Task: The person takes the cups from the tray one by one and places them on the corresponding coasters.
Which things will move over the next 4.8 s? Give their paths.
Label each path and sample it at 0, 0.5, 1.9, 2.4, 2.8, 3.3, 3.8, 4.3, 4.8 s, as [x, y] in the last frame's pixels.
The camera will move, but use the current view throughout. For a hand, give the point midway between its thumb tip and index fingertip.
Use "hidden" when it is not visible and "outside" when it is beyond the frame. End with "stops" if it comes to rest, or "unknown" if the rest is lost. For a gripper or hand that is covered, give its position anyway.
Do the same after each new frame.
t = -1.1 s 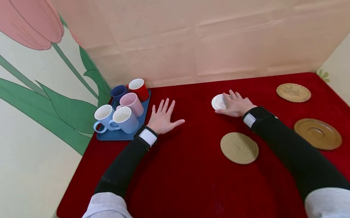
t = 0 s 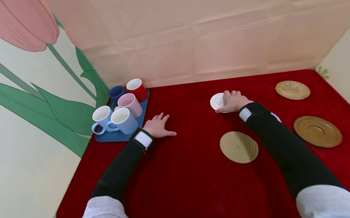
white speckled coaster: [223, 102] [222, 102] [203, 106] [196, 108] [193, 109] [193, 109] [193, 109] [194, 109] [191, 108]
right hand: [231, 103] [230, 102] [209, 107] [202, 109] [199, 109] [223, 108] [231, 110] stops

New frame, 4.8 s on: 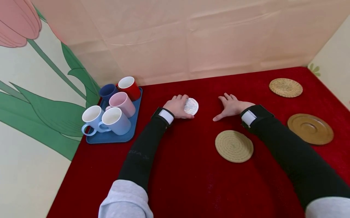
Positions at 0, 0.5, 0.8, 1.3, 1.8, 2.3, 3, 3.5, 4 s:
white speckled coaster: [185, 107] [177, 108] [174, 108] [171, 108] stops
left hand: [200, 107] [192, 108] [188, 109] [185, 109] [185, 108] [199, 118] [203, 129] unknown

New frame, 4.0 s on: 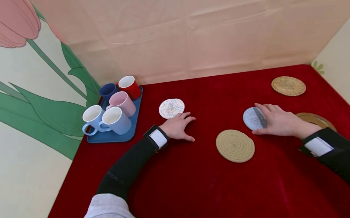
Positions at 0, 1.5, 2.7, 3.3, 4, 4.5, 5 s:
light blue knitted coaster: [260, 120] [248, 113] [225, 107] [220, 106] [213, 106] [209, 106] [206, 106]
right hand: [263, 118] [251, 113] [229, 107] [223, 106] [216, 106] [213, 106] [210, 105]

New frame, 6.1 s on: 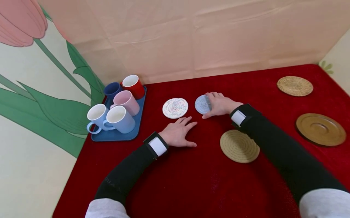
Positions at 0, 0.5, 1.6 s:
right hand: [213, 105] [239, 99] unknown

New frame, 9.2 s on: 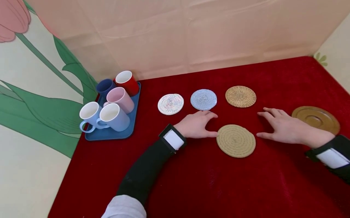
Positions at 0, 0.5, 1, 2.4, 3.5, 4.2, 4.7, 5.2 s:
large tan coiled rope coaster: [236, 140] [236, 140] [236, 141] [215, 139] [186, 135] [176, 133] [171, 133] [168, 134]
left hand: [227, 126] [252, 139] [253, 144] [233, 141] [204, 136] [193, 134] [189, 135] [186, 135]

